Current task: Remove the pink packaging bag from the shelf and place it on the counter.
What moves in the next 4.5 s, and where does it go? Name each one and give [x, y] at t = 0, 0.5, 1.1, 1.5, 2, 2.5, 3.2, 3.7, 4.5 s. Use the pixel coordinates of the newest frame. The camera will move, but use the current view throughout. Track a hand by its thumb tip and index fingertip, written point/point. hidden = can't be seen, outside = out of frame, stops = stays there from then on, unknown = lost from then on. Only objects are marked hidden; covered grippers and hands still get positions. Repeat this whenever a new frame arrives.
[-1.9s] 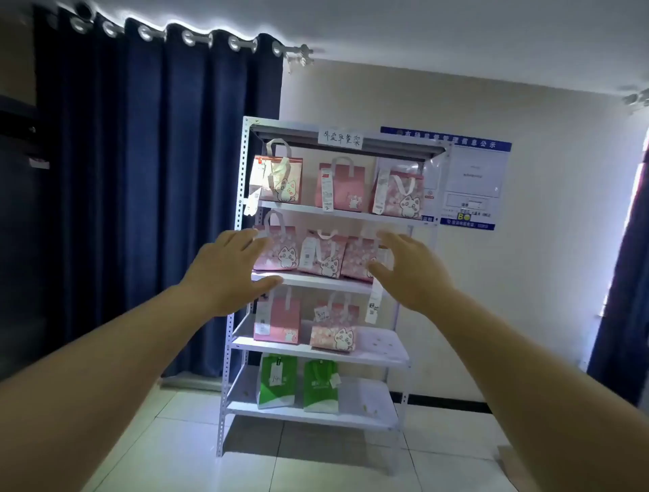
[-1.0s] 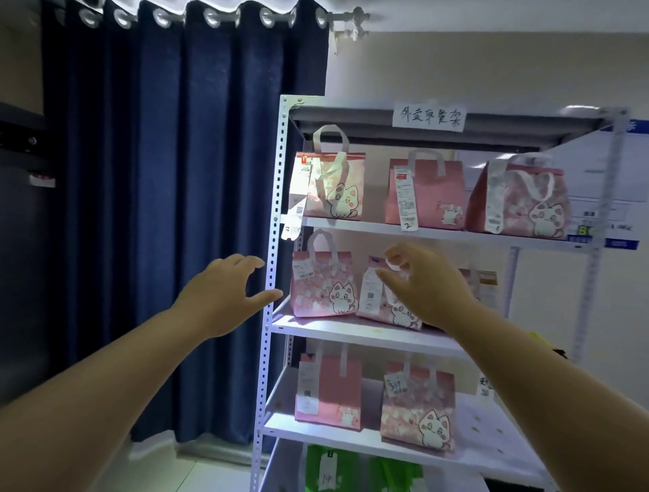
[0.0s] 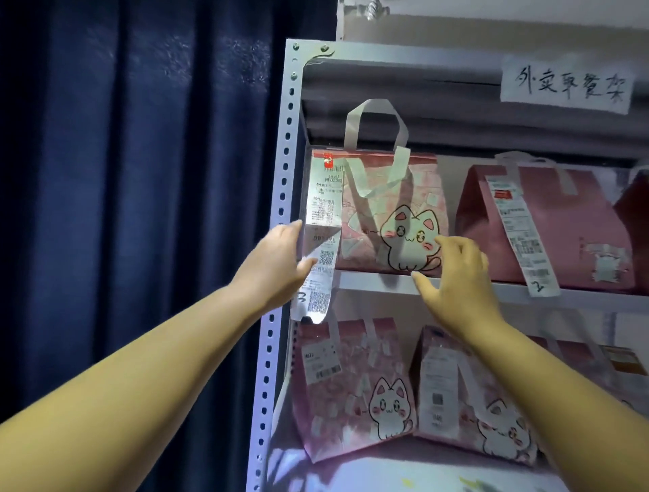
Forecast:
pink patterned cat bag with receipt marked 1: [636, 223] [636, 223] [636, 223] [636, 223] [636, 223] [636, 223] [636, 223] [636, 223] outside
left hand: [316, 252]/[300, 214] [310, 236]/[319, 217] [309, 230]/[300, 207] [417, 243]/[409, 226] [527, 257]/[512, 225] [522, 261]/[503, 237] [581, 248]/[563, 232] outside outside
right hand: [416, 273]/[435, 241] [419, 262]/[451, 227] [428, 257]/[449, 229] [503, 262]/[509, 252] [606, 261]/[625, 236] [592, 263]/[622, 241] outside outside outside

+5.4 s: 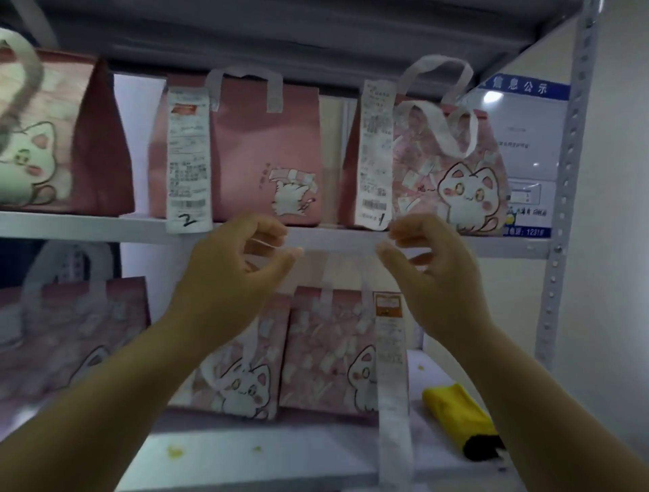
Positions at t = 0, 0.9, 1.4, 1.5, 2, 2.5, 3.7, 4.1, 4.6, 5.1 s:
pink patterned cat bag with J8022 label: [71, 340] [71, 340] [63, 350] [69, 349] [90, 349] [132, 364] stops
pink patterned cat bag with 046 receipt: [238, 370] [238, 370] [238, 370] [238, 370] [238, 370] [238, 370] [228, 344] [225, 340] stops
left hand: [300, 246]/[291, 235] outside outside outside outside [16, 380]/[12, 355] [159, 343]/[163, 329] [171, 348]/[172, 337] [246, 389]/[248, 376] [301, 375]/[295, 353]
right hand: [381, 242]/[389, 226] [70, 425]/[91, 409] [111, 360]/[142, 318] [112, 355]/[148, 311] [110, 356]/[144, 324] [125, 359]/[137, 350] [268, 364]/[280, 344] [276, 365]/[283, 351] [342, 400]/[345, 392] [405, 377]/[422, 364]

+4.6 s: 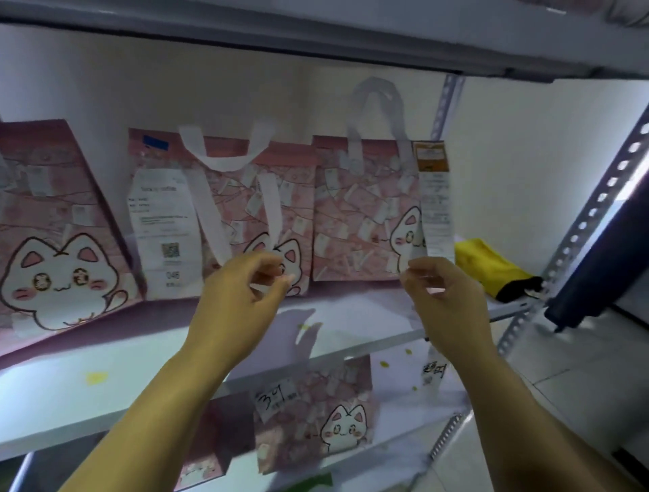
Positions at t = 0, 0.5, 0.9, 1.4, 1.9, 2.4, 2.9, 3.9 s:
pink patterned cat bag with long orange-topped receipt: [373, 210] [380, 211] [388, 211] [406, 216] [498, 287] outside outside outside
left hand: [291, 276]/[288, 259] [337, 250]/[323, 226] [341, 252]/[326, 225] [341, 250]/[330, 228] [385, 325]/[369, 301] outside outside outside
right hand: [406, 273]/[408, 264] [446, 240]/[457, 226] [445, 233]/[443, 238] [472, 233]/[469, 240] [601, 321]/[610, 328] outside outside outside

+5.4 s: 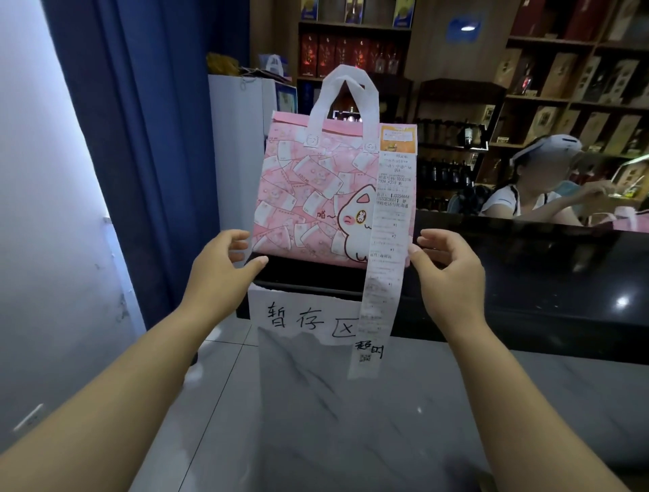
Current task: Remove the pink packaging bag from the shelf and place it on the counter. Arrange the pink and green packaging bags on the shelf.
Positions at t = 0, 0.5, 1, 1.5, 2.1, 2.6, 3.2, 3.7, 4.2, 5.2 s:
pink patterned cat bag with long orange-topped receipt: [333, 191] [332, 216] [332, 216] hidden hidden hidden hidden hidden hidden hidden
left hand: [266, 256]/[251, 233] [162, 405]/[154, 368] unknown
right hand: [410, 243]/[418, 232] [340, 359]/[341, 352] unknown

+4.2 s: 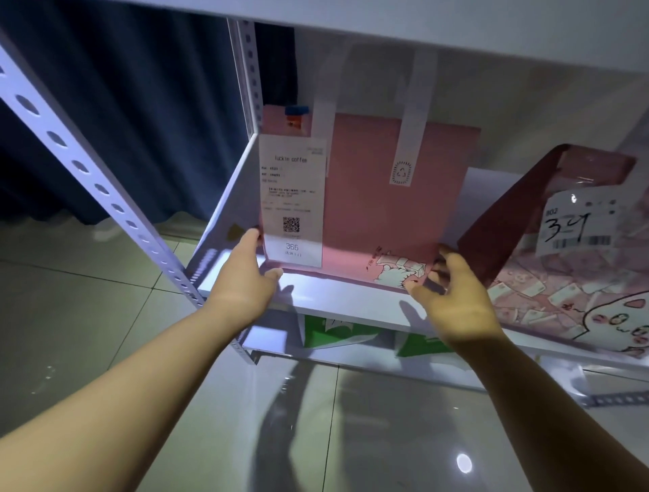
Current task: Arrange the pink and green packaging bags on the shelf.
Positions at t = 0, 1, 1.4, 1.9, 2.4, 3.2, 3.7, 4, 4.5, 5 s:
plain pink bag with 305 receipt: [360, 201] [328, 201] stops
pink patterned cat bag with label marked 34: [573, 254] [573, 254] [567, 248] [555, 246] [543, 227] stops
green pizza bag with receipt marked 14: [340, 333] [340, 333] [340, 333] [340, 333] [340, 333] [340, 333] [346, 309] [346, 305] [345, 317] [345, 317]
left hand: [276, 264]/[274, 238] [493, 326]/[472, 284] [526, 316]/[528, 282] [540, 318]/[540, 288] [499, 391]/[492, 367] [324, 373]/[322, 366] [319, 345]/[307, 329] [317, 342]/[301, 322] [334, 358]/[327, 342] [409, 374]/[401, 345]
right hand: [405, 282]/[424, 248] [631, 354]/[646, 333] outside outside [615, 391]/[617, 368] [375, 375]/[378, 367] [363, 337]/[381, 332] [360, 337]/[378, 325] [379, 358]/[384, 351] [464, 374]/[481, 366]

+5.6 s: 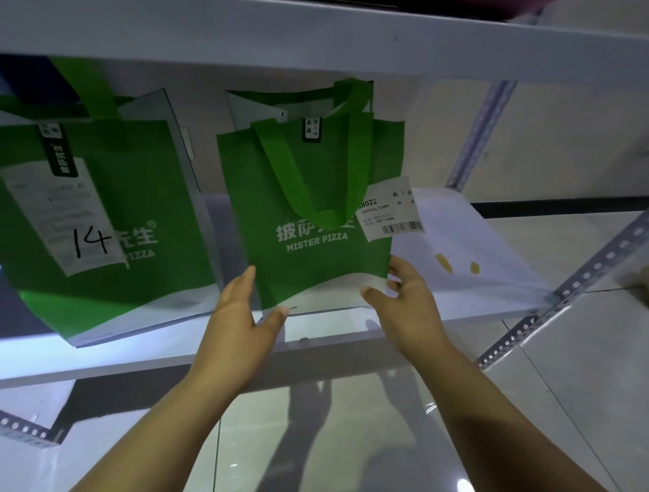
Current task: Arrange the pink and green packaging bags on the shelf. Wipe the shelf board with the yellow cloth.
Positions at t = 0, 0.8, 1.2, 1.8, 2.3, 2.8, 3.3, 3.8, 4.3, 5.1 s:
green pizza bag with barcode label: [314, 208] [336, 203] [336, 203] [336, 203] [336, 203] hidden hidden hidden hidden hidden
left hand: [284, 304]/[250, 257] [299, 341]/[298, 308] [347, 56]/[336, 63] unknown
right hand: [363, 284]/[371, 256] [385, 297]/[383, 288] [512, 57]/[481, 60] unknown

